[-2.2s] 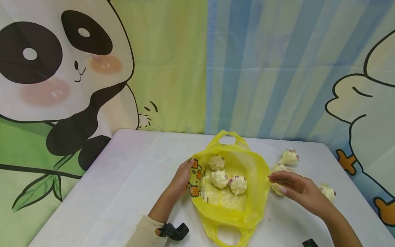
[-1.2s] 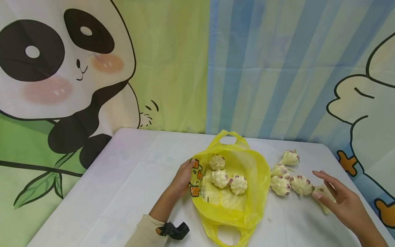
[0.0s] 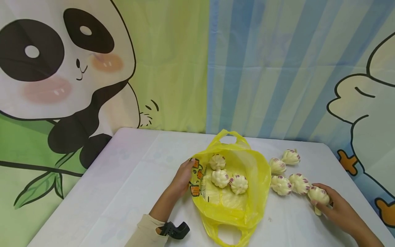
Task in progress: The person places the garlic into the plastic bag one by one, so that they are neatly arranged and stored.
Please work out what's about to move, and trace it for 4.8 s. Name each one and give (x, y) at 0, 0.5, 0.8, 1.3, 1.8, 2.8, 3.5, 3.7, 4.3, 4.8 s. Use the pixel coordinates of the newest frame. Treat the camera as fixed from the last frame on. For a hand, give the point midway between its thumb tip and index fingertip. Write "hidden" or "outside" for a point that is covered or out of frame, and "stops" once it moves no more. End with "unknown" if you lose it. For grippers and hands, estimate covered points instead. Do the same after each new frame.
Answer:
white garlic bulb with purple streaks: (318, 196) (319, 195) (320, 192) (312, 188) (304, 180) (284, 167) (262, 160) (257, 159) (243, 160) (238, 163)
right hand: (311, 192) (313, 191) (314, 188) (306, 186) (299, 176) (279, 164) (257, 160) (252, 159) (238, 160) (232, 163)

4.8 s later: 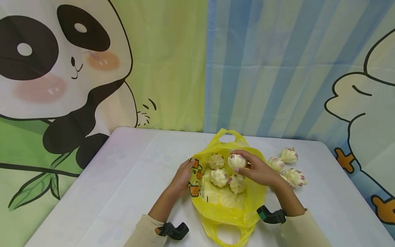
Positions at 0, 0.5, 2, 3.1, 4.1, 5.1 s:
right hand: (231, 162) (228, 166) (248, 157) (273, 165) (271, 186) (274, 177)

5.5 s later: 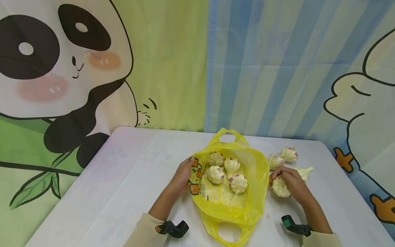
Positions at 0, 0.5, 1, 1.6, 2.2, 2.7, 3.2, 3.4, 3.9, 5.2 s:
white garlic bulb with purple streaks: (281, 186) (281, 181) (282, 172) (262, 190) (263, 188) (261, 184) (248, 165) (242, 163) (229, 167) (225, 173)
right hand: (276, 176) (279, 171) (284, 163) (250, 171) (251, 184) (252, 185) (240, 163) (234, 160) (221, 164) (216, 171)

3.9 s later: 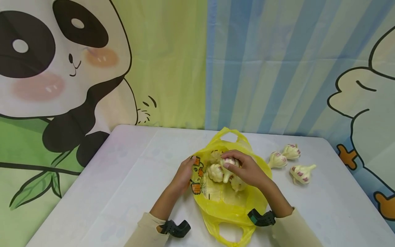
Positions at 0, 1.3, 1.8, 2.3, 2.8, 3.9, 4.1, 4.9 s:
right hand: (222, 162) (217, 170) (231, 161) (254, 154) (273, 150) (273, 154) stops

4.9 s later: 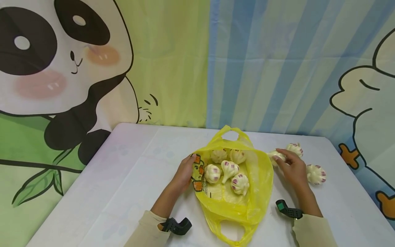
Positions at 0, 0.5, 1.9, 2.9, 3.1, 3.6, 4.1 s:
white garlic bulb with purple streaks: (277, 158) (278, 152) (247, 152) (228, 164) (227, 165) (223, 170) (223, 173)
right hand: (275, 154) (277, 149) (246, 154) (225, 165) (224, 166) (220, 172) (221, 173)

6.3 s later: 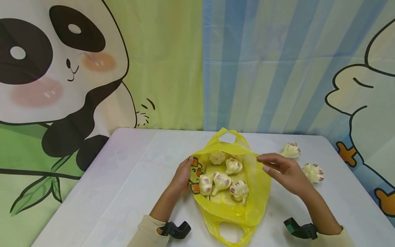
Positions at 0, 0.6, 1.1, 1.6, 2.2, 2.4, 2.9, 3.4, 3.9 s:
white garlic bulb with purple streaks: (314, 173) (314, 173) (314, 173) (314, 173) (310, 172) (310, 173) (311, 167) (306, 161) (305, 157)
right hand: (261, 165) (289, 161) (313, 157) (319, 162) (310, 167) (310, 167) (311, 163) (306, 155) (303, 151)

